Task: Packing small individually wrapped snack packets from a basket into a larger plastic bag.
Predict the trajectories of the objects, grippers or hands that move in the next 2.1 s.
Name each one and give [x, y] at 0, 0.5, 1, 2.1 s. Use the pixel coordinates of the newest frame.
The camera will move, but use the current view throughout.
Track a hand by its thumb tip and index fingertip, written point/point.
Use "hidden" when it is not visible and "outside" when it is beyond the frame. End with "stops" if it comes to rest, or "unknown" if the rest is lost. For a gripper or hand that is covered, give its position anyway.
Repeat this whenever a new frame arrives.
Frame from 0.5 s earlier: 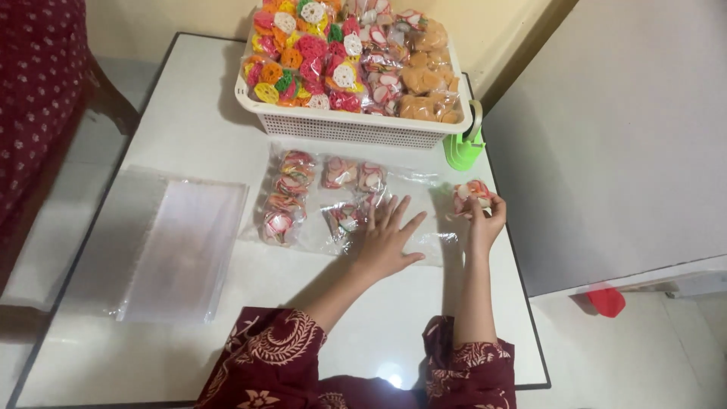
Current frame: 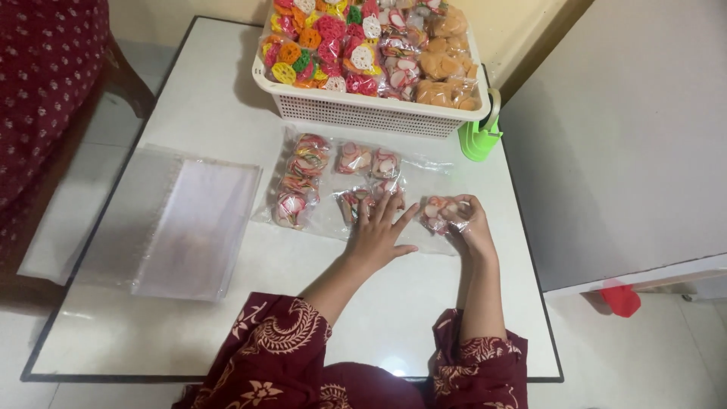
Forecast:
small packet of red-and-white crackers: [445, 214] [419, 188] [409, 183] [403, 186]
left hand: [417, 248]/[417, 203] [416, 245]/[417, 205] [381, 190]/[380, 161] [351, 166]/[351, 150]
right hand: [438, 207]/[450, 198] [418, 200]/[428, 177] [432, 195]/[426, 185] [412, 197]/[413, 169]

